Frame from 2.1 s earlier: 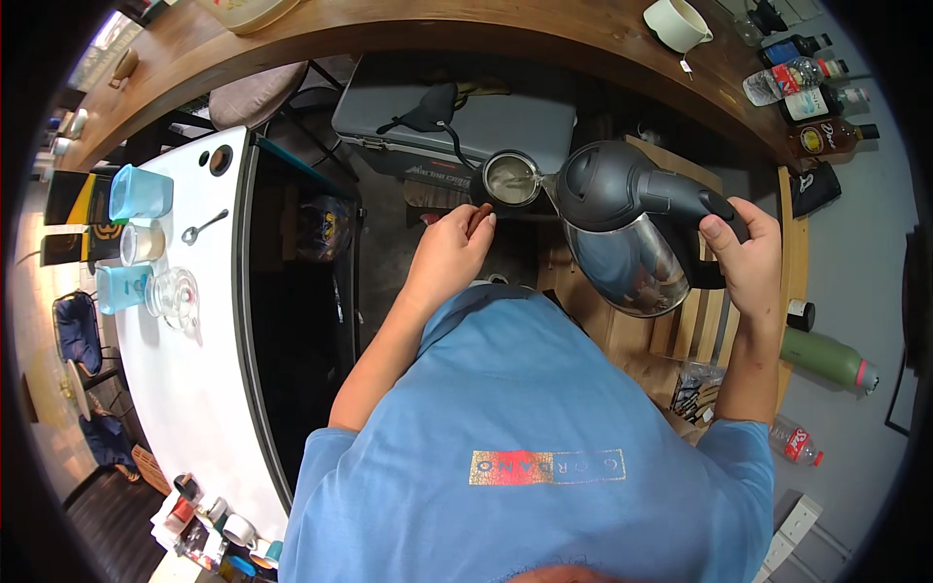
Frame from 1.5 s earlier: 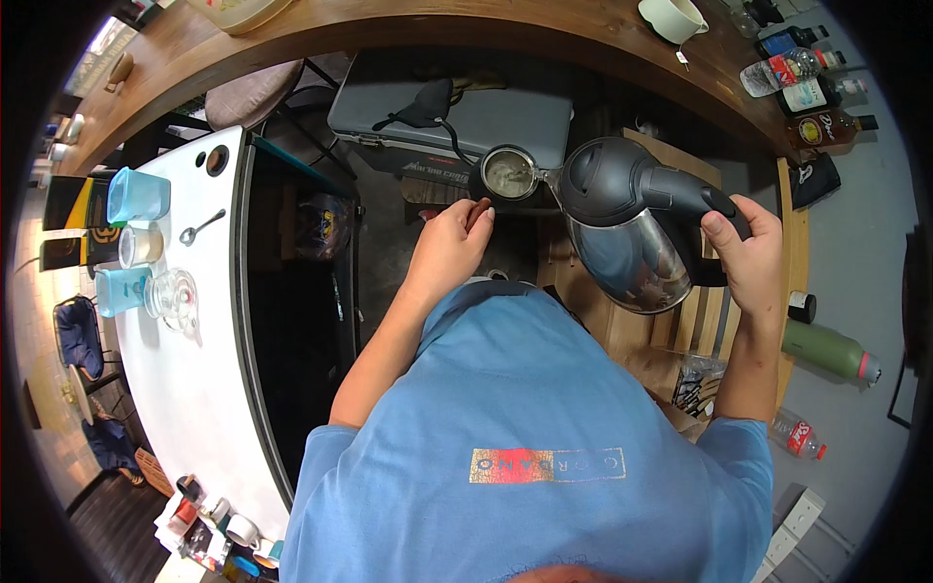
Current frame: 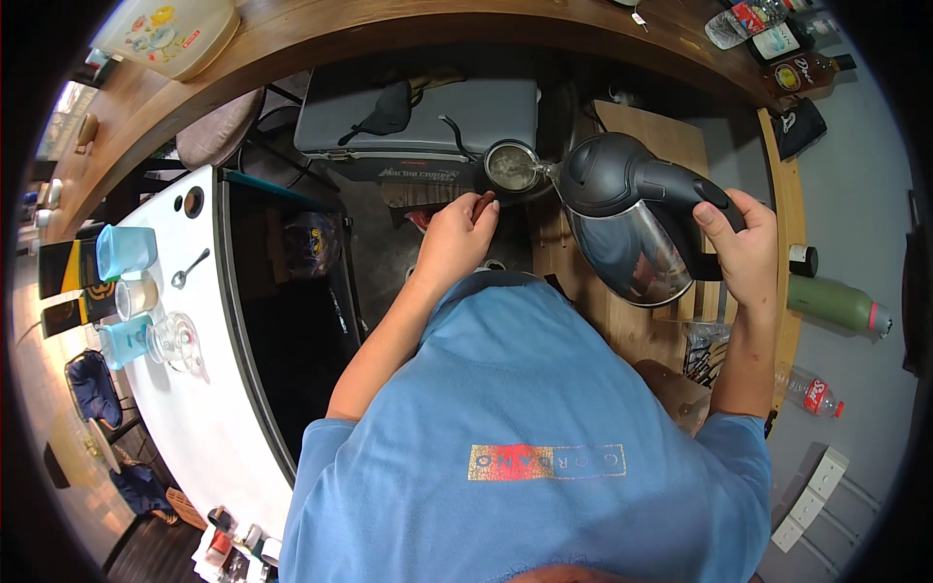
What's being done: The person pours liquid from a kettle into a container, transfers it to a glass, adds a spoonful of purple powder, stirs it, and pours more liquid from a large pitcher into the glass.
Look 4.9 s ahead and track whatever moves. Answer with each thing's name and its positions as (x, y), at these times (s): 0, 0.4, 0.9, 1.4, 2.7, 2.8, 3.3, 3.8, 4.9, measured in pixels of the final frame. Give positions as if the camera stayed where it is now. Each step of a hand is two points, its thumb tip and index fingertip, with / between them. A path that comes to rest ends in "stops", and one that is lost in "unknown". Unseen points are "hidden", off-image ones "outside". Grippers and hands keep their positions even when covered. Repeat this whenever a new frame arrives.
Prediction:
black and steel electric kettle: (627, 217) (635, 222) (642, 227) (646, 231) (654, 241) (654, 241) (664, 248) (670, 255) (663, 156)
black gooseneck kettle with wooden handle: (507, 169) (518, 172) (527, 174) (535, 176) (550, 175) (552, 175) (567, 179) (584, 182) (510, 168)
left hand: (494, 201)/(488, 206) (503, 201)/(496, 206) (512, 204)/(503, 208) (519, 206)/(510, 209) (535, 202)/(525, 202) (536, 202)/(527, 202) (552, 205)/(541, 204) (566, 206)/(554, 208) (499, 199)/(499, 212)
right hand: (692, 205)/(697, 204) (700, 212)/(704, 209) (703, 220)/(706, 217) (707, 228)/(709, 226) unknown

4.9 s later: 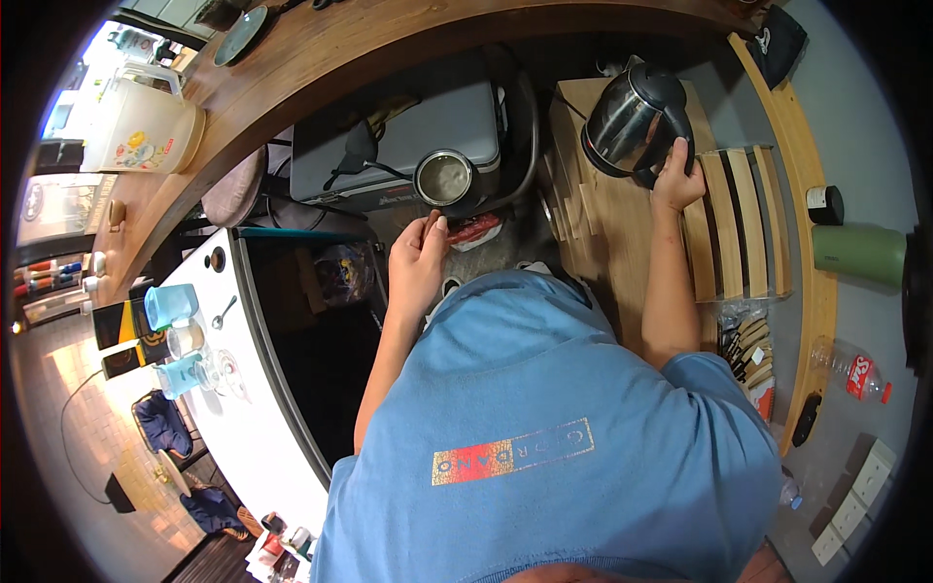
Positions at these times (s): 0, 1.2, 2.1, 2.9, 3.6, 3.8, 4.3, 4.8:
black gooseneck kettle with wooden handle: (448, 182) (450, 172) (264, 340) (216, 315) (210, 300) stops
left hand: (441, 215)/(450, 226) (446, 212)/(454, 227) (297, 361)/(308, 362) (244, 333)/(252, 331) (234, 313)/(243, 311) (233, 312)/(242, 311) (234, 310)/(243, 307) (229, 318)/(237, 322)
right hand: (680, 137)/(670, 146) (679, 155)/(701, 166) (349, 197)/(347, 194) (232, 241)/(220, 247) (235, 242)/(225, 255) (229, 228)/(218, 239) (234, 251)/(219, 250) (229, 254)/(218, 249)

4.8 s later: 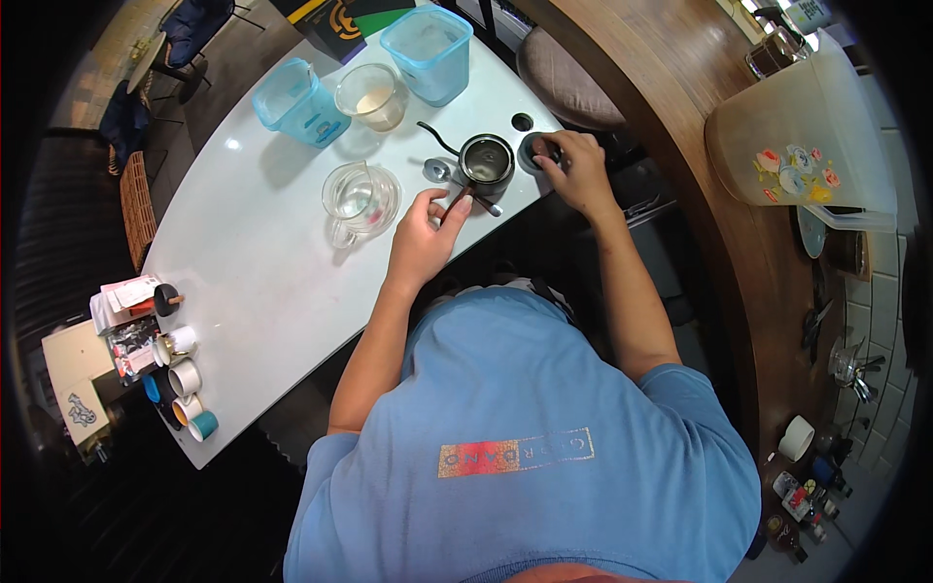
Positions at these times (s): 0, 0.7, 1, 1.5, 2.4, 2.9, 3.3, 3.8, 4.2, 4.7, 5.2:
black gooseneck kettle with wooden handle: (487, 165) (483, 166) (483, 166) (483, 166) (499, 160) (478, 131) (450, 132) (441, 133) (445, 131) (451, 125) (457, 128)
black kettle lid with wooden knob: (539, 150) (491, 155) (493, 155) (501, 155) (524, 148) (510, 116) (479, 118) (467, 119) (470, 116) (478, 111) (482, 112)
small clear glass jug: (360, 197) (360, 197) (360, 197) (360, 197) (365, 196) (377, 204) (382, 208) (383, 202) (384, 196) (381, 205) (373, 213)
left hand: (463, 202)/(447, 196) (388, 239)/(387, 239) (363, 241)/(366, 242) (342, 238)/(335, 231) (356, 217)/(368, 243) (365, 234)/(371, 261) (368, 240)/(382, 259) (373, 234)/(389, 252) (374, 228)/(389, 247) (365, 232)/(380, 251) (362, 242)/(371, 268)
right hand: (541, 158)/(546, 135) (496, 165)/(495, 136) (495, 166)/(495, 137) (503, 197)/(504, 200) (515, 180)/(506, 197) (518, 165)/(508, 185) (495, 166)/(490, 188) (486, 167)/(483, 187) (490, 161)/(487, 185) (495, 157)/(492, 179) (502, 159)/(498, 181)

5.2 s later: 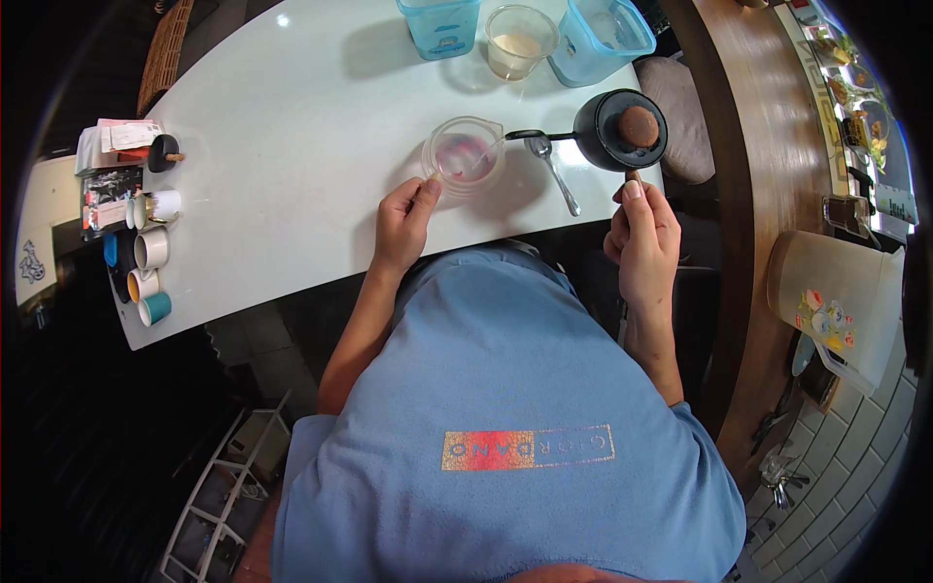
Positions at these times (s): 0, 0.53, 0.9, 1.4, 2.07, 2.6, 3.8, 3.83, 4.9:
black gooseneck kettle with wooden handle: (620, 131) (625, 135) (628, 138) (628, 137) (624, 130) (618, 129) (618, 145) (618, 145) (611, 148)
small clear glass jug: (465, 154) (484, 153) (482, 161) (485, 158) (469, 160) (475, 157) (488, 154) stops
left hand: (434, 176)/(427, 207) (455, 180)/(449, 207) (452, 182)/(443, 211) (450, 180)/(446, 208) (439, 179)/(435, 209) (448, 179)/(444, 207) (463, 173)/(458, 201) (463, 172)/(458, 201) (472, 175)/(460, 206)

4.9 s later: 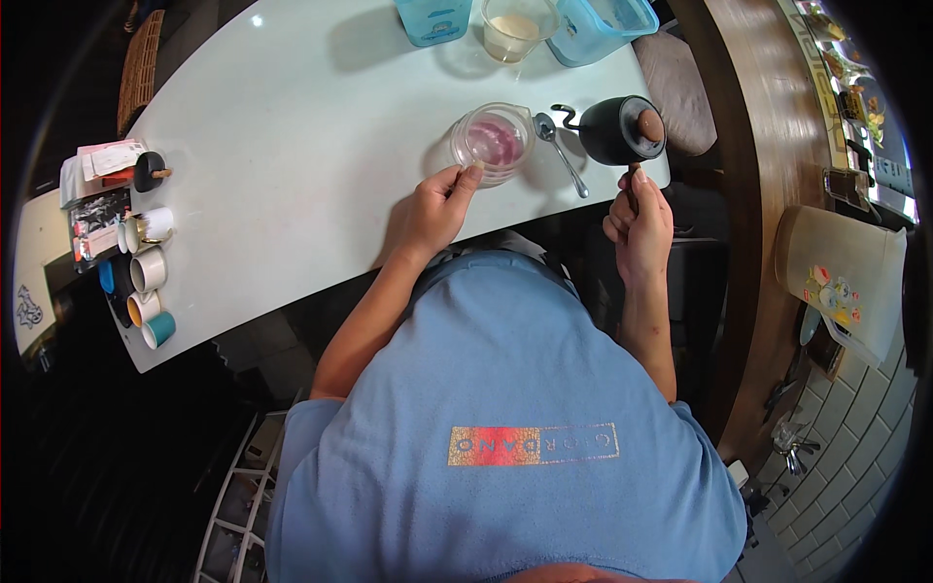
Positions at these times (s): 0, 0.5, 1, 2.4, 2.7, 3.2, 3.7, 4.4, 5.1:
small metal spoon: (561, 153) (561, 153) (561, 153) (602, 186) (551, 133) (518, 127) (498, 139) stops
right hand: (642, 169)/(623, 181) (632, 147)/(617, 159) (630, 139)/(611, 152) (652, 194)/(650, 191) (604, 140)/(591, 133) (521, 132)/(517, 119) (510, 144)/(502, 135) (501, 136)/(489, 125) (510, 135)/(501, 127)

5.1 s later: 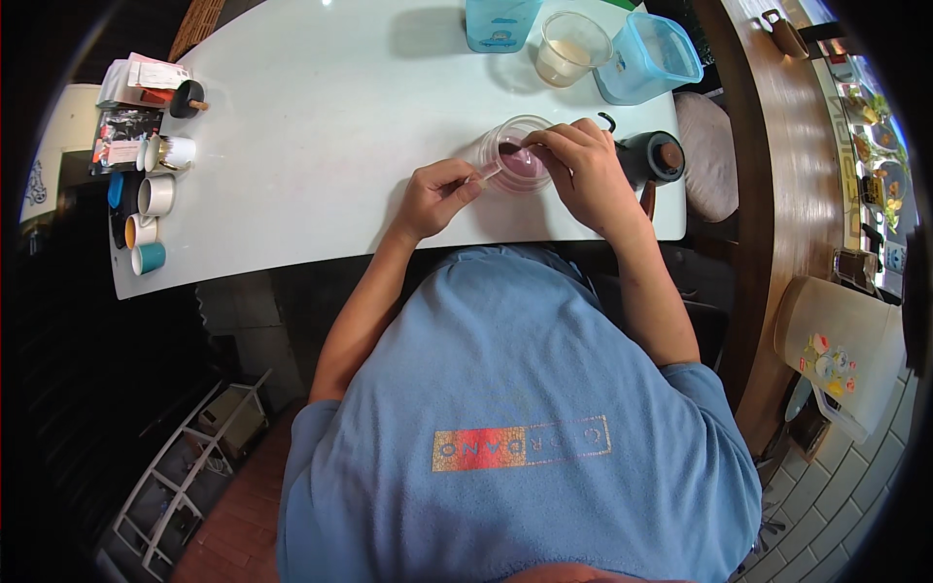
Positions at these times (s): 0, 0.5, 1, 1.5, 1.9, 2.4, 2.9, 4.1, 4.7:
right hand: (542, 150)/(535, 140) (539, 155)/(532, 145) (538, 155)/(530, 146) (555, 143)/(547, 135) (541, 151)/(531, 141) (546, 137)/(536, 130) (548, 121)/(558, 106) outside outside

